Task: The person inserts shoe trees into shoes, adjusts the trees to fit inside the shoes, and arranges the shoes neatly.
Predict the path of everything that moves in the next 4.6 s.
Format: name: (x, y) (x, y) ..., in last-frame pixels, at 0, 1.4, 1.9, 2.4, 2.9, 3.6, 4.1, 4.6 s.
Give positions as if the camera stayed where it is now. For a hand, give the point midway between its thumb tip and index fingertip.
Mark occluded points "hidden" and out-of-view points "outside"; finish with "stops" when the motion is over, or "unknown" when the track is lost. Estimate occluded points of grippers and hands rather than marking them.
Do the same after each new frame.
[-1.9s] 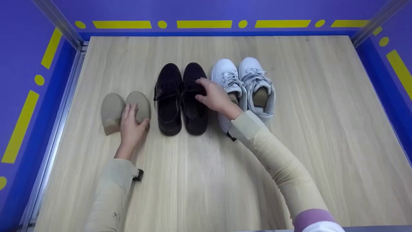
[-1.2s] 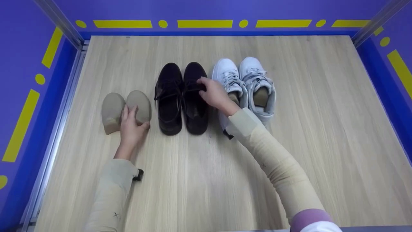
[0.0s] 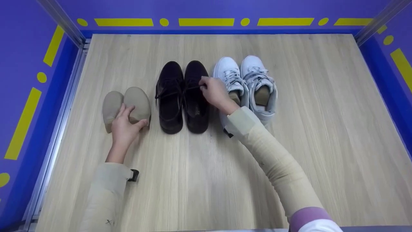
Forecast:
beige foam shoe tree: (138, 105) hidden (177, 110) (186, 112) (192, 111) (197, 108) (200, 106) (202, 106)

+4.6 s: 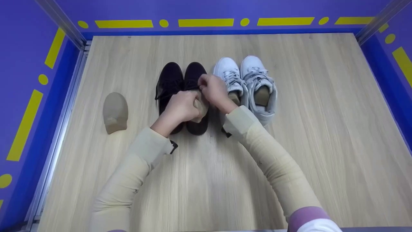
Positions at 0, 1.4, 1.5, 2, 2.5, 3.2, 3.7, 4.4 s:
left hand: (200, 111) (205, 102) (204, 102) (203, 99) stops

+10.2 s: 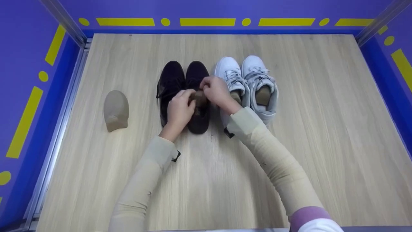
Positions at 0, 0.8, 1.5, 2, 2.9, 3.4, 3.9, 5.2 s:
beige foam shoe tree: (116, 110) (116, 110) (116, 110) (116, 110) (116, 110) (116, 110) (116, 108) (124, 105)
left hand: (197, 98) (180, 99) (158, 102) (149, 105) (134, 113) (128, 115) (123, 115) (127, 114)
right hand: (206, 90) (199, 91) (186, 92) (183, 95) (177, 96) (178, 94) stops

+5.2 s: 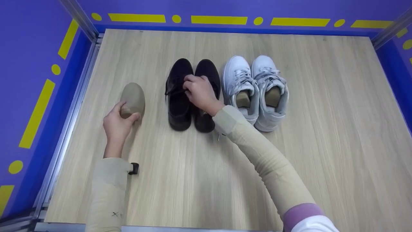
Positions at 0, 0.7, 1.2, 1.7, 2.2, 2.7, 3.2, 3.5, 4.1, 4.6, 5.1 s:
beige foam shoe tree: (133, 101) (141, 97) (150, 96) (158, 101) (166, 108) (171, 109) (175, 107) (176, 106) (177, 104) (179, 102) (181, 100)
left hand: (135, 110) (142, 106) (149, 107) (156, 111) (162, 117) (167, 117) (173, 114) (174, 113) (177, 109) (179, 106) (181, 110)

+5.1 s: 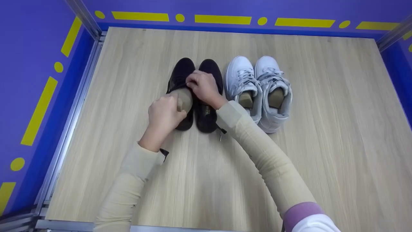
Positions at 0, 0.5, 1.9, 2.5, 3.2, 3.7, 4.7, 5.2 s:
left hand: (183, 110) (184, 99) (190, 99) (190, 98) (186, 98) (181, 97) (185, 91) (185, 93)

